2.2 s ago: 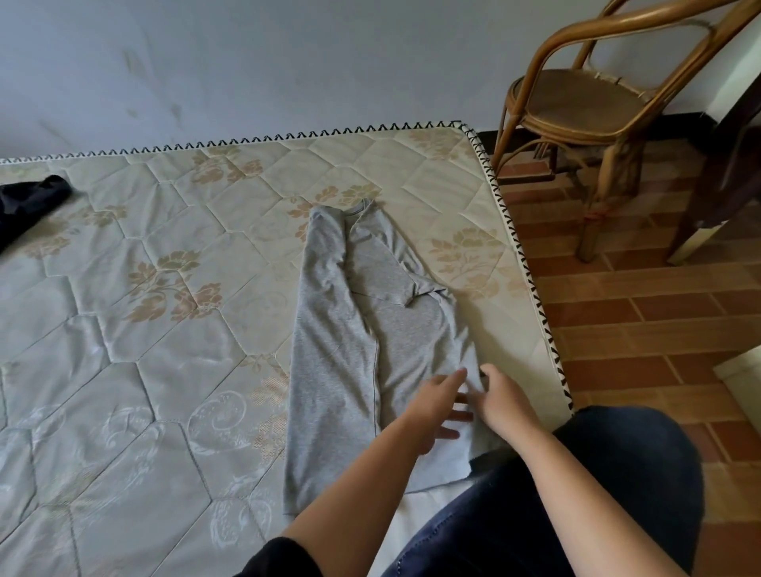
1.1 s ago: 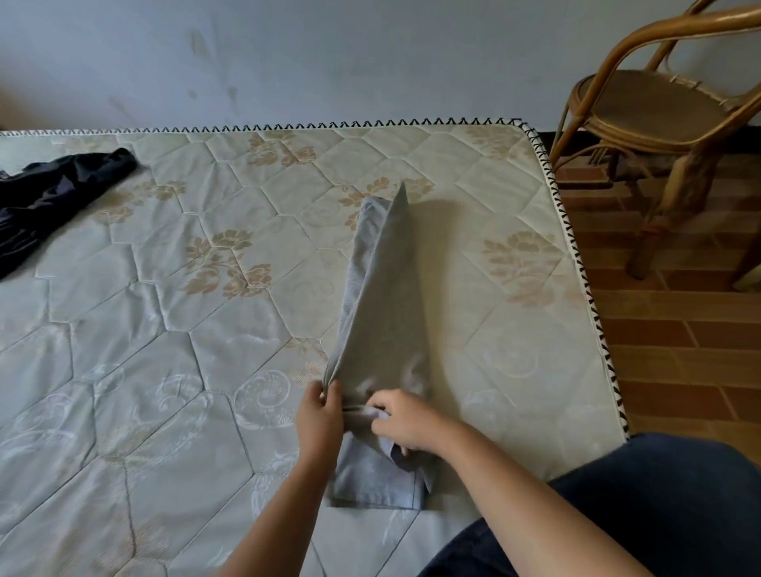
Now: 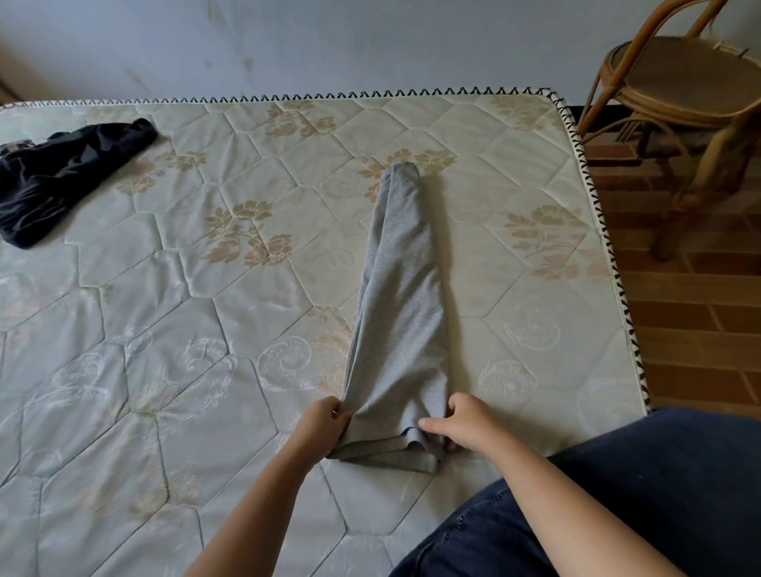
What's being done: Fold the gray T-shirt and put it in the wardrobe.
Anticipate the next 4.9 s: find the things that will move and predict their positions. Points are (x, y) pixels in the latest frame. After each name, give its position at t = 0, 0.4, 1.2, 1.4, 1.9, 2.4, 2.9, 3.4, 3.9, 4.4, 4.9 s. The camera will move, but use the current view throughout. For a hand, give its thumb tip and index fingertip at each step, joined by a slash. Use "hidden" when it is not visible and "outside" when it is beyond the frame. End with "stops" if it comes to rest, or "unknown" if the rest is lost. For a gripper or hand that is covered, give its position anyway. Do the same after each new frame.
gray T-shirt: (398, 324) (398, 323) (399, 324) (399, 325) (398, 323) (404, 323) (414, 340) (407, 339) (413, 318) (412, 300) (412, 306)
left hand: (348, 409)/(342, 421) (346, 408)/(336, 426) (332, 404)/(331, 420) (325, 409)/(324, 422) (321, 408)/(318, 406) (360, 403)/(354, 420) (391, 363)/(376, 348) (393, 307)/(381, 281) (394, 320)/(382, 289) stops
right hand: (417, 421)/(441, 417) (405, 429)/(424, 392) (443, 435)/(431, 423) (448, 434)/(433, 426) (450, 405)/(457, 412) (448, 416)/(471, 411) (461, 376)/(476, 361) (415, 319)/(411, 288) (381, 263)/(391, 241) (373, 213)/(390, 186) (381, 248)/(388, 230)

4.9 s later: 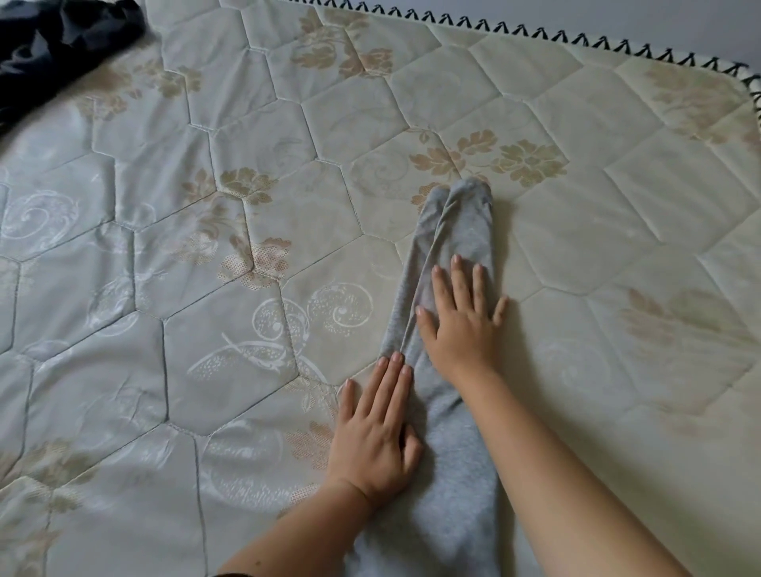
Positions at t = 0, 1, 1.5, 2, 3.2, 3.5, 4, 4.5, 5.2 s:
gray T-shirt: (442, 410) (425, 501) (428, 517) (427, 512) (438, 457) (438, 455) (443, 448) (441, 443) (444, 439)
left hand: (412, 429)/(405, 364) outside/(380, 512) outside/(354, 562) outside (315, 512)/(324, 512) (369, 518)/(354, 522) (369, 499)/(361, 498) (424, 562)/(438, 506) (386, 530)/(348, 458)
right hand: (418, 304)/(433, 266) outside/(476, 523) outside outside (545, 563)/(521, 560) (504, 552)/outside (527, 553)/(526, 573) (430, 560)/(425, 488) (516, 543)/(564, 492)

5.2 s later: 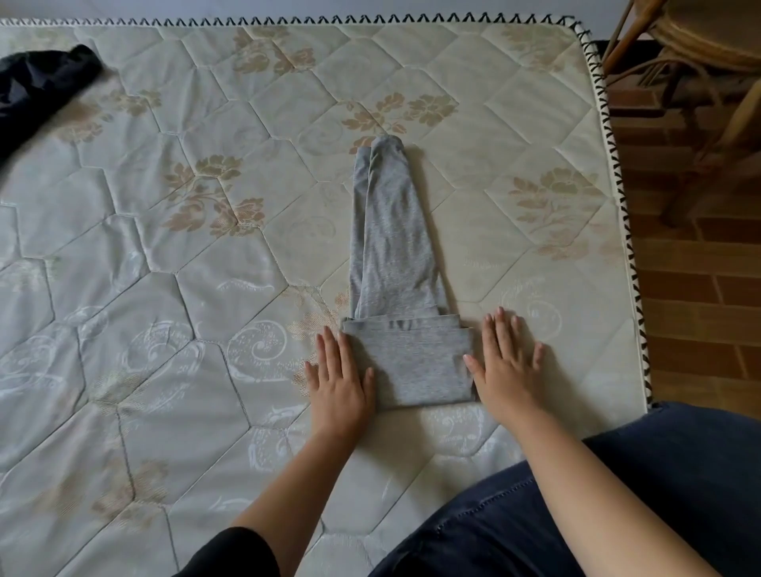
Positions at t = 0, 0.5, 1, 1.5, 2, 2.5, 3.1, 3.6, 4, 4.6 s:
gray T-shirt: (401, 295) (400, 294) (403, 299) (415, 342) (417, 347) (415, 333) (410, 338) (410, 326) stops
left hand: (372, 356)/(338, 333) (390, 399)/(387, 343) (358, 393)/(369, 349) (363, 420)/(367, 434) (382, 405)/(384, 390) (374, 377)/(369, 377) (360, 366)/(353, 390) (401, 354)/(405, 333) (393, 371)/(385, 339) (403, 369)/(389, 332)
right hand: (464, 350)/(489, 310) (454, 390)/(432, 362) (468, 379)/(443, 339) (482, 415)/(490, 436) (488, 373)/(471, 376) (453, 393)/(460, 372) (454, 356)/(463, 356) (408, 381)/(401, 337) (405, 397)/(422, 326) (423, 373)/(431, 331)

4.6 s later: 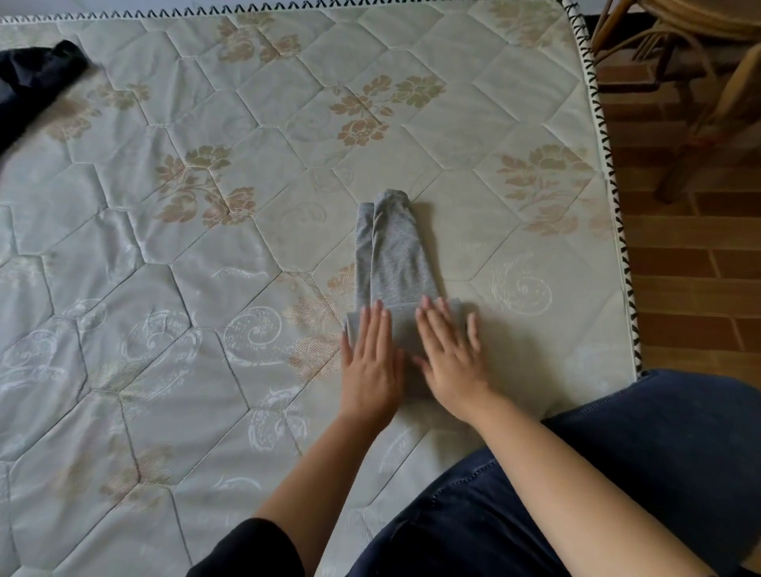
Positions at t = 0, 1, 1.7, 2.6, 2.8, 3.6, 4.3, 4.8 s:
gray T-shirt: (400, 309) (403, 314) (404, 313) (418, 341) (416, 338) (405, 345) stops
left hand: (396, 348)/(382, 312) (404, 407)/(376, 340) (395, 378)/(405, 334) (374, 360)/(368, 369) (368, 348)/(366, 374) (367, 345)/(359, 362) (342, 332)/(328, 320) (399, 345)/(393, 307)
right hand: (416, 352)/(423, 311) (419, 380)/(431, 312) (439, 367)/(427, 336) (458, 351)/(460, 345) (453, 354)/(462, 351) (449, 330)/(456, 338) (470, 313)/(472, 314) (408, 348)/(410, 312)

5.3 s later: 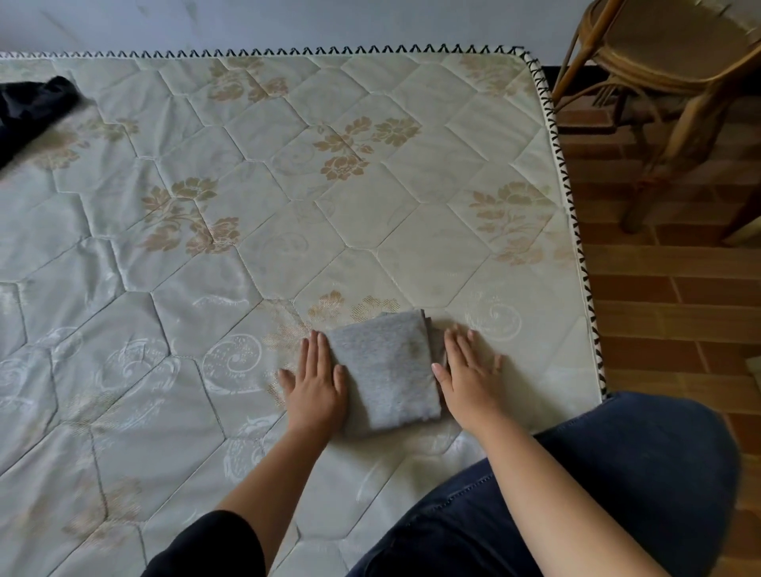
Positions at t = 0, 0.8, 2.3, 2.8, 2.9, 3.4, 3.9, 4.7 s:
gray T-shirt: (383, 371) (377, 362) (420, 374) (418, 373) (417, 373) (431, 380) (564, 379) outside
left hand: (341, 360)/(318, 329) (409, 421)/(385, 373) (394, 359)/(384, 370) (395, 361)/(383, 375) (396, 360)/(383, 373) (418, 365)/(416, 361) (565, 362)/(564, 359) outside
right hand: (433, 362)/(447, 325) (393, 389)/(413, 334) (456, 356)/(476, 328) (406, 389)/(407, 336) (411, 371)/(423, 330) (446, 362)/(460, 321) (620, 367)/(577, 360) outside

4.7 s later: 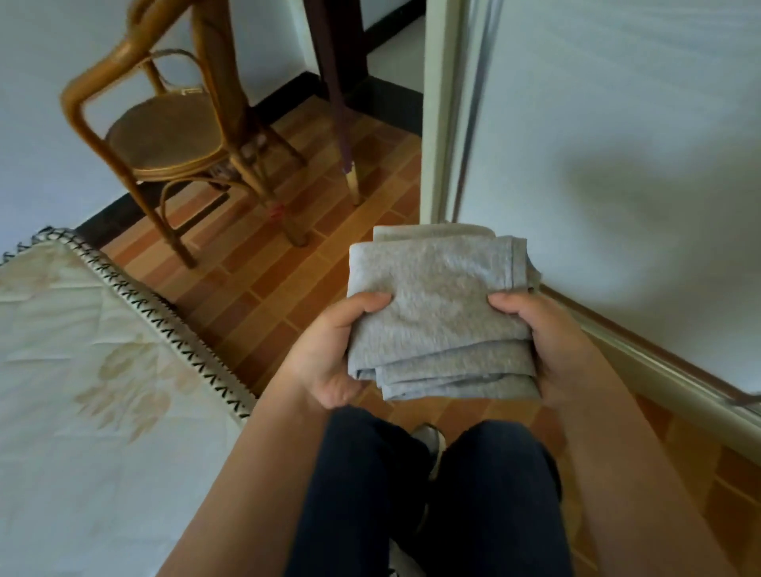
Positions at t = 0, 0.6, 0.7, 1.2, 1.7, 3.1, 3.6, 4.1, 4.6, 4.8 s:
gray T-shirt: (440, 312) outside hidden hidden hidden hidden hidden hidden hidden hidden
left hand: (393, 300)/(415, 293) outside unknown
right hand: (482, 294)/(469, 286) outside unknown

